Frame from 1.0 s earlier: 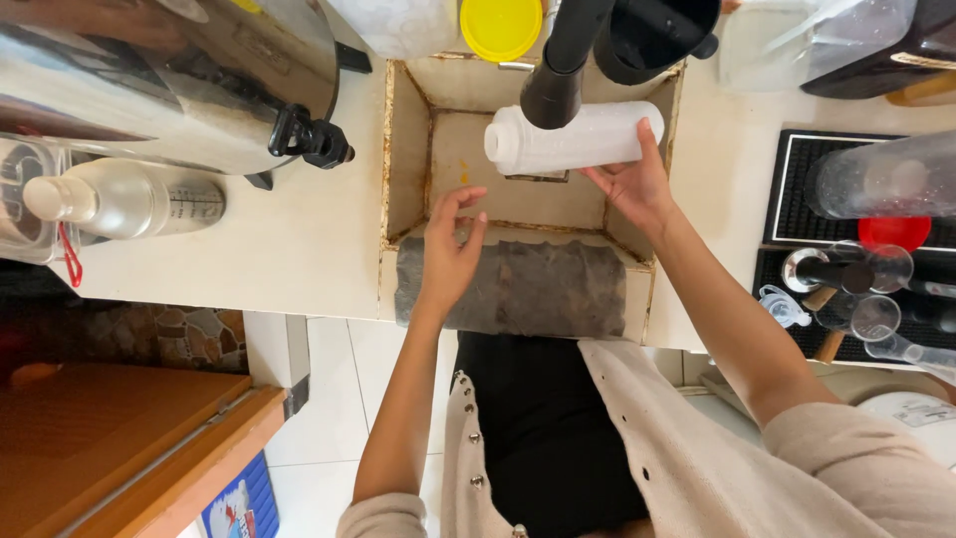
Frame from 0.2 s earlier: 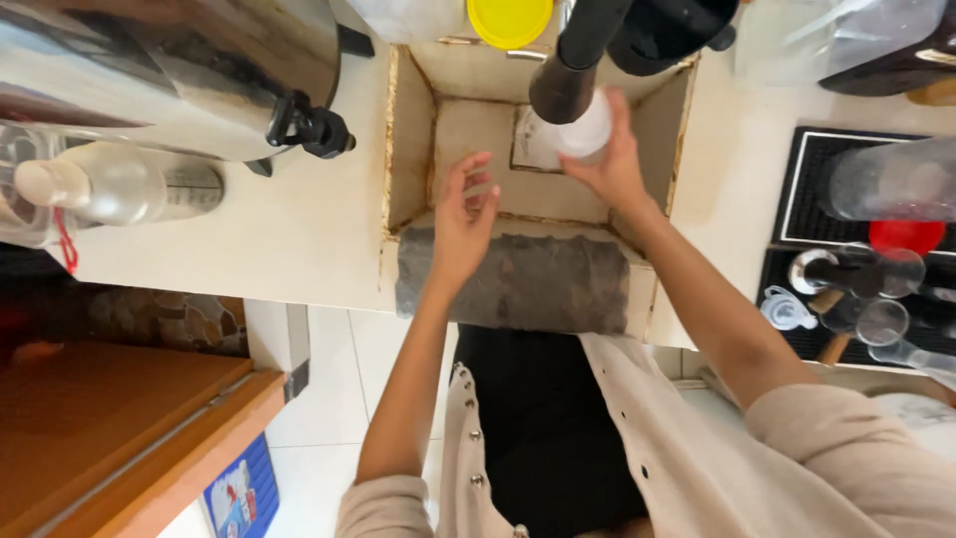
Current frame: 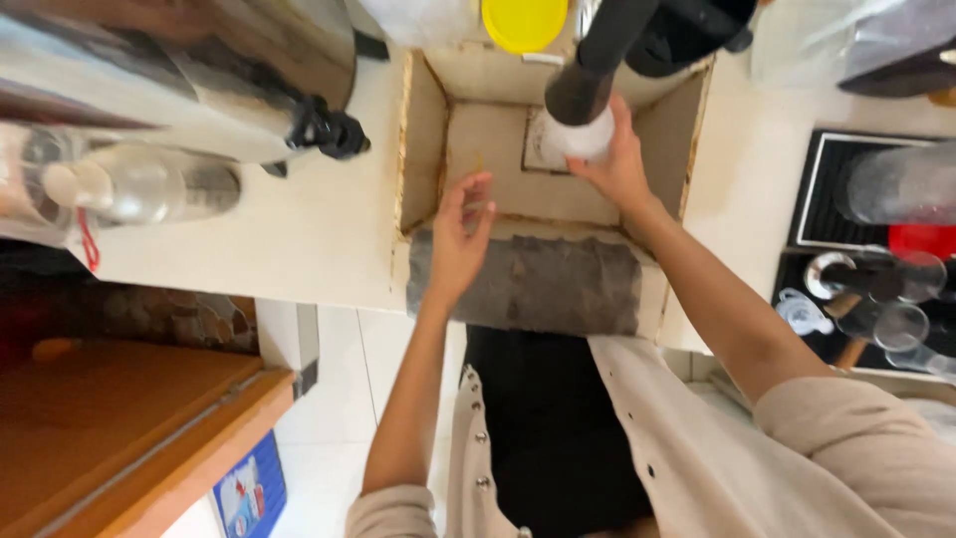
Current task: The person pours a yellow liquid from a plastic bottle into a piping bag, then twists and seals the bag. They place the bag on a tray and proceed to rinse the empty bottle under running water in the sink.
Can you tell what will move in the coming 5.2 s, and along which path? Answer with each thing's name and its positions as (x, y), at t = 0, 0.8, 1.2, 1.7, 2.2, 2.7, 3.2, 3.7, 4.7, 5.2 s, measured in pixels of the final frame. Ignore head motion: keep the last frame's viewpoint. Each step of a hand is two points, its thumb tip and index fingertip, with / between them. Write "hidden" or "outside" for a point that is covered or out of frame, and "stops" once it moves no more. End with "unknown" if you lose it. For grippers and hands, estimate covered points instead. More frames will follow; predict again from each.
white translucent plastic squeeze bottle: (575, 134) (589, 146) (635, 126) (600, 143) (615, 132) (667, 131) (646, 106) (687, 80) (659, 74) (613, 142)
left hand: (494, 212)/(488, 185) (502, 216)/(496, 189) (490, 221)/(484, 193) (489, 229)/(486, 206) (523, 192)/(515, 164) (591, 168)/(548, 213) (567, 136)/(567, 131) (606, 171)/(607, 192) (589, 171)/(578, 188) (572, 166)/(571, 134)
right hand: (571, 162)/(613, 97) (663, 127)/(627, 123) (643, 143)/(693, 117) (584, 175)/(619, 110) (689, 125)/(684, 113) (740, 106)/(706, 83) (706, 113)/(744, 88) (674, 105)/(667, 84) (664, 103)/(627, 77) (649, 130)/(603, 130)

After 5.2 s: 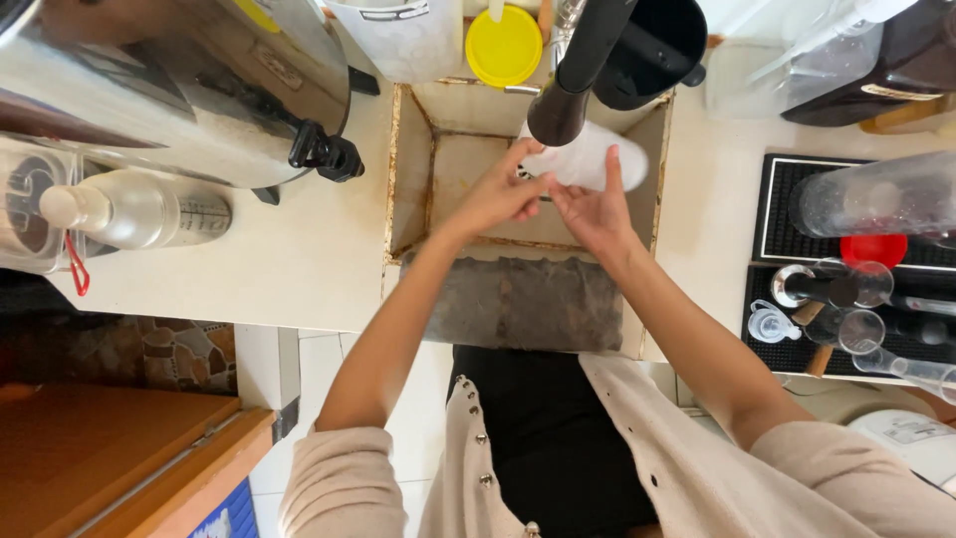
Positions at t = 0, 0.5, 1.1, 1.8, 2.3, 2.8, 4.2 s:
white translucent plastic squeeze bottle: (586, 157) (511, 151) (538, 174) (539, 184) (653, 175) (637, 182) (503, 217)
left hand: (549, 177)/(546, 149) (570, 191)/(558, 198) (530, 123)/(525, 100) (553, 74)/(543, 74) (485, 202)/(477, 201) (460, 229)/(457, 228) (481, 267)/(434, 189)
right hand: (618, 146)/(576, 148) (572, 138)/(548, 147) (531, 186)/(536, 122) (545, 203)/(549, 129) (684, 166)/(714, 134) (665, 169)/(698, 133) (577, 169)/(548, 177)

